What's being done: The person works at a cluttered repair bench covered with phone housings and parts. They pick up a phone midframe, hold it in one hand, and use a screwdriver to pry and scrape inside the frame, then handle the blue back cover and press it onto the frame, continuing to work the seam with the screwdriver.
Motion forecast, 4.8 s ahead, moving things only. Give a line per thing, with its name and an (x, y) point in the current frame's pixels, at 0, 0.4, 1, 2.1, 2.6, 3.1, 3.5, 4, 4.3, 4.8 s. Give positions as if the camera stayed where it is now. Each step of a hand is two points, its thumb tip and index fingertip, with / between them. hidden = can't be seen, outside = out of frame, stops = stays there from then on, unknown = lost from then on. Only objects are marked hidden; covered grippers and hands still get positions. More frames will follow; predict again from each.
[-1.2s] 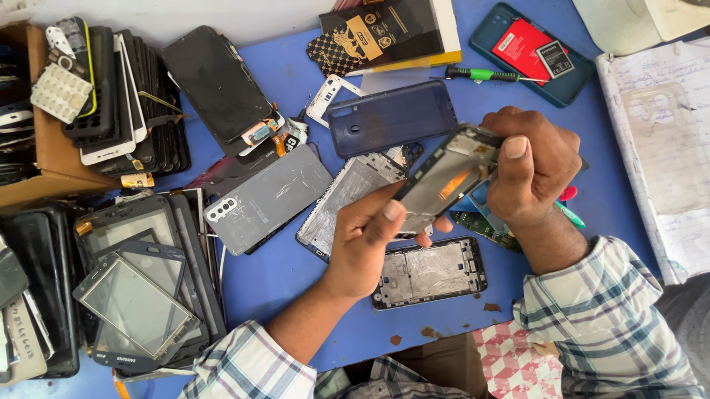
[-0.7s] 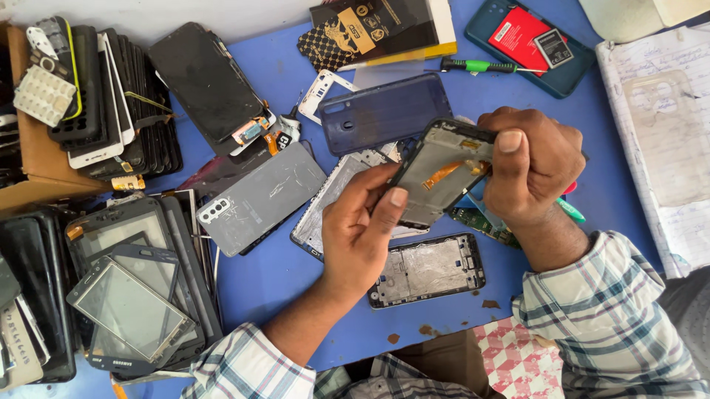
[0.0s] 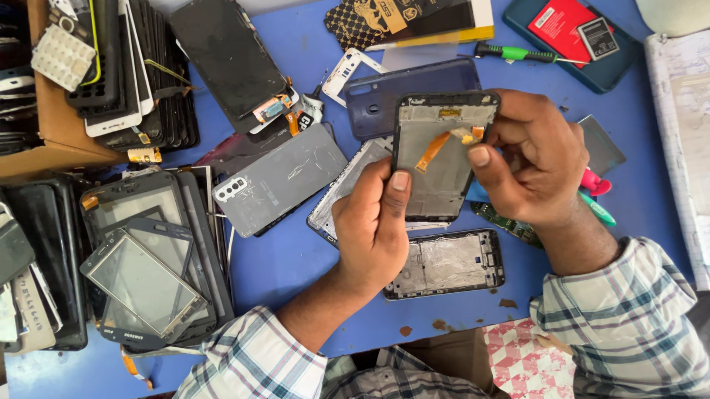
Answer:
phone midframe with orange flex cable: (440, 155) (438, 154) (444, 152) (449, 156) (484, 131) (457, 140) (454, 148) (459, 153) stops
left hand: (402, 175)/(406, 167) (403, 168)/(404, 163) (413, 178)/(415, 166) (406, 164)/(410, 147) (432, 174)/(428, 169) (446, 168)/(435, 161) (421, 170)/(421, 154) (442, 188)/(429, 186) (444, 191)/(428, 193) (436, 184)/(428, 174)
right hand: (471, 139)/(490, 102) (458, 145)/(480, 82) (482, 128)/(483, 74) (448, 168)/(478, 135) (486, 134)/(502, 126) unknown

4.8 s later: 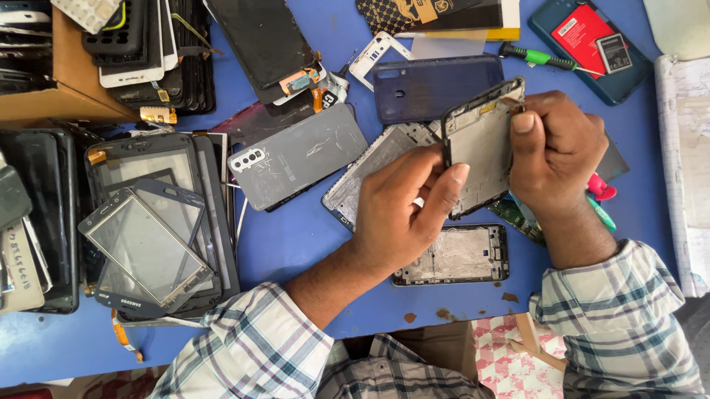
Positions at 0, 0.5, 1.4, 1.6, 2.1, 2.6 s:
phone midframe with orange flex cable: (483, 149) (489, 147) (497, 110) (494, 111) (496, 112) (511, 114)
left hand: (464, 171)/(454, 162) (486, 193)/(469, 148) (486, 209)/(450, 116) (476, 200)/(447, 113) (471, 196)/(449, 114) (474, 199)/(460, 116)
right hand: (520, 109)/(521, 125) (514, 98)/(501, 106) (543, 69)/(536, 85) (545, 72)/(538, 81) (547, 78)/(545, 73) (593, 87)/(558, 72)

